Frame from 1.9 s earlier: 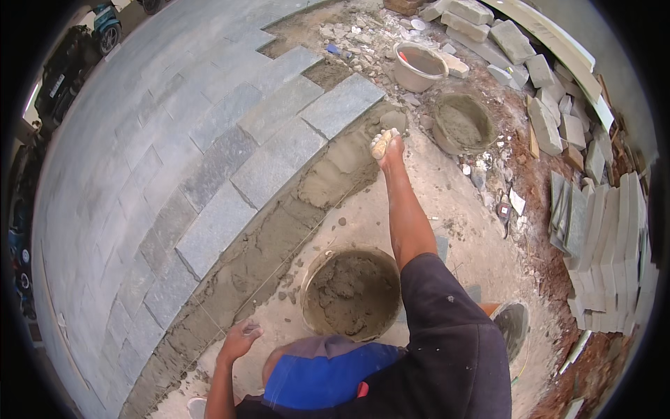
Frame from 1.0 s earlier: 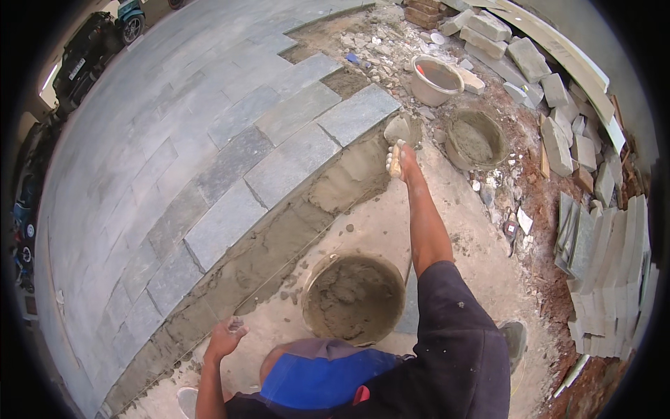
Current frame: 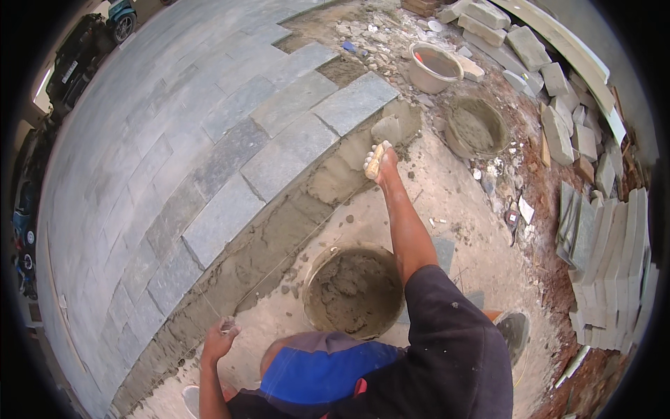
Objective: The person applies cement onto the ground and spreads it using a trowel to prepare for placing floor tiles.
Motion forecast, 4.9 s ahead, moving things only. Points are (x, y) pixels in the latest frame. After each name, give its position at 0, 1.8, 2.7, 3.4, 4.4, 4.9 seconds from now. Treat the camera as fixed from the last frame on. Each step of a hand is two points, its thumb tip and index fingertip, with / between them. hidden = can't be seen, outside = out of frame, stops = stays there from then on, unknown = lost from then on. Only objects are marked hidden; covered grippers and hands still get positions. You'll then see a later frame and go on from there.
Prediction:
steel trowel with wooden handle: (383, 137) (382, 216) (386, 289) (369, 291) (410, 159) (386, 169)
cement-coated mortar bucket: (354, 291) (358, 283) (368, 287) (351, 277) (343, 282) (343, 281)
left hand: (238, 329)/(232, 322) (312, 288)/(310, 291) (334, 288)/(324, 283) (300, 274)/(300, 281) (292, 278)/(291, 288) (292, 278)/(291, 287)
right hand: (385, 141)/(375, 147) (391, 252)/(394, 243) (396, 309)/(399, 304) (400, 317)/(391, 316) (397, 174)/(401, 172) (388, 196)/(392, 189)

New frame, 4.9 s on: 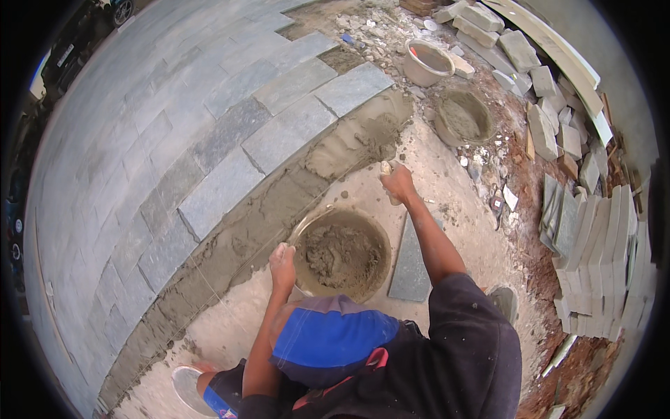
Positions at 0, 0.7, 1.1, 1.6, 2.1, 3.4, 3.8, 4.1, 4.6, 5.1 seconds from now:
steel trowel with wooden handle: (383, 150) (401, 142) (395, 137) (369, 151) (345, 168) (361, 270) (355, 261) (372, 178) (355, 136) (360, 138)
left hand: (292, 247)/(290, 257) (290, 246)/(292, 254) (292, 245)/(294, 252) (294, 243)/(297, 251) (293, 245)/(298, 248) (317, 243)/(309, 240) (301, 244)/(299, 250) stops
right hand: (384, 174)/(388, 168) (400, 155)/(403, 160) (401, 146)/(396, 153) (379, 163)/(377, 173) (358, 177)/(357, 187) (382, 285)/(380, 279) (393, 279)/(386, 274) (397, 201)/(393, 186) (382, 155)/(383, 140) (385, 146)/(392, 141)

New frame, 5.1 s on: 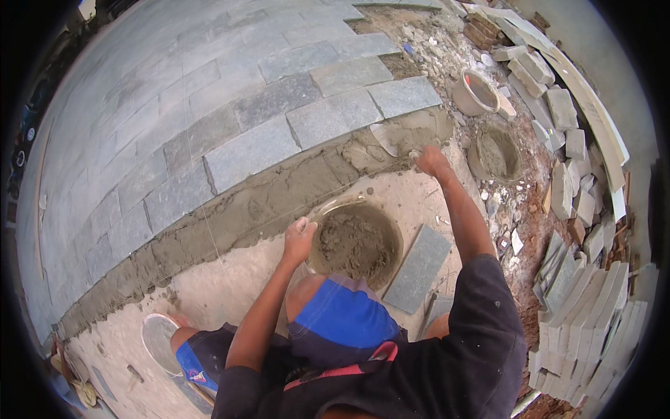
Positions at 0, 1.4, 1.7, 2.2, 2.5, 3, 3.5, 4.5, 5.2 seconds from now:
steel trowel with wooden handle: (395, 144) (414, 140) (419, 138) (399, 143) (375, 155) (367, 161) (405, 139) (374, 221) (312, 223)
cement-coated mortar bucket: (355, 244) (353, 246) (353, 245) (349, 246) (351, 246) (354, 244) (351, 245) (342, 238) (296, 229)
left hand: (314, 224)/(308, 232) (310, 226)/(309, 233) (312, 224)/(313, 231) (307, 227)/(302, 234) (309, 226)/(309, 233) (312, 224)/(311, 232) (310, 225)/(307, 234) (320, 217)/(312, 225) (272, 215)/(267, 225)
right hand: (417, 158)/(424, 155) (434, 155)/(440, 152) (435, 150)/(442, 146) (404, 152)/(402, 161) (386, 167)/(386, 176) (387, 172)/(392, 172) (426, 152)/(430, 150) (397, 243)/(402, 231) (334, 241)/(329, 231)

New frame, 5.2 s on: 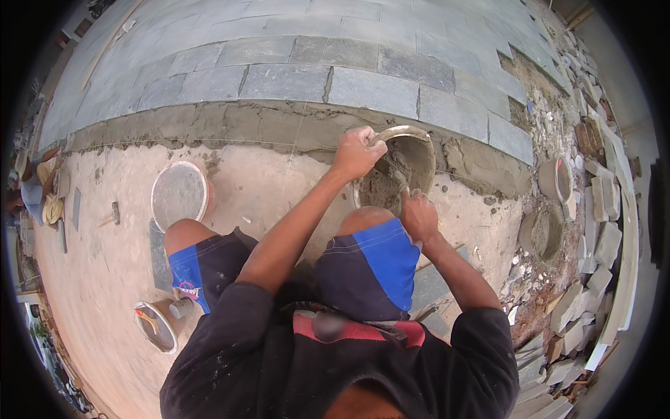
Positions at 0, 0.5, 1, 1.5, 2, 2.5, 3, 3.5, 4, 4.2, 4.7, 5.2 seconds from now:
steel trowel with wooden handle: (399, 178) (385, 181) (376, 189) (404, 158) (447, 148) (376, 152) (355, 122) (318, 160) (306, 149) (327, 143) (410, 141) (412, 152)
cement-coated mortar bucket: (395, 171) (379, 169) (386, 165) (353, 134) (305, 137) (327, 165) (321, 147) (311, 143) (308, 126) (303, 129) (256, 107) (243, 119)
left hand: (384, 146)/(372, 151) (370, 143)/(358, 145) (376, 140)/(359, 142) (322, 97)/(315, 107) (268, 97)/(260, 110) (311, 129)/(295, 134) (310, 114)/(296, 119) (305, 117)/(287, 120) (279, 102)/(265, 109) (271, 100)/(260, 111) (219, 74)/(215, 88) (201, 88)/(196, 102)
right hand: (407, 204)/(408, 194) (414, 206)/(415, 200) (382, 206)/(378, 204) (426, 192)/(422, 187) (455, 181)/(465, 167) (394, 181)/(395, 162) (366, 147)/(369, 142) (340, 179)/(337, 177) (328, 182)/(326, 178) (355, 183)/(353, 179) (425, 178)/(432, 160) (414, 186)/(423, 177)

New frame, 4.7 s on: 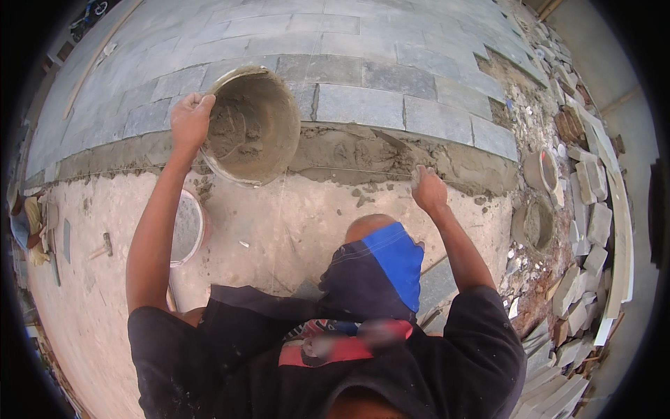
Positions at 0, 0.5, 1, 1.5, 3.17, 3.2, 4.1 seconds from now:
steel trowel with wooden handle: (400, 150) (403, 160) (416, 168) (433, 171) (343, 167) (350, 166) (421, 161)
cement-coated mortar bucket: (249, 127) (237, 139) (260, 164) (261, 176) (250, 192) (256, 188) (260, 193)
left hand: (211, 94)/(206, 109) (193, 109)/(188, 124) (213, 133)/(206, 147) (215, 147)/(208, 160) (217, 162)/(212, 173) (219, 159)/(214, 171) (223, 166)/(216, 177)
right hand: (418, 184)/(422, 166) (408, 194)/(415, 183) (423, 190)/(431, 185) (436, 190)/(439, 194) (346, 184)/(348, 188) (348, 186)/(352, 186) (426, 183)/(430, 187)

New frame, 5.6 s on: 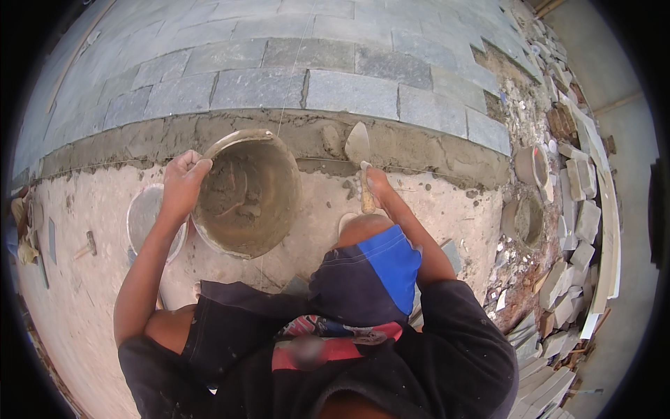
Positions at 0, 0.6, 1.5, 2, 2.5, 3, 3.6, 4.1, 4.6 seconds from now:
steel trowel with wooden handle: (359, 152) (341, 133) (352, 116) (376, 117) (435, 131) (452, 138) (461, 142) (450, 159) (398, 149)
cement-coated mortar bucket: (245, 195) (229, 195) (229, 199) (233, 198) (231, 204) (235, 200) (232, 201) (238, 196) (235, 190)
left hand: (207, 163)/(202, 175) (194, 162)/(187, 177) (197, 168)/(192, 179) (200, 168)/(194, 179) (196, 173)/(187, 187) (199, 169)/(189, 182) (197, 171)/(186, 184) (202, 165)/(194, 178) (201, 160)/(192, 174)
right hand: (363, 162)/(357, 174) (363, 151)/(369, 139) (379, 124)/(376, 119) (402, 128)/(401, 123) (456, 144)/(453, 139) (469, 149)/(468, 146) (478, 160)/(478, 157) (460, 163)/(454, 166) (402, 152)/(396, 159)

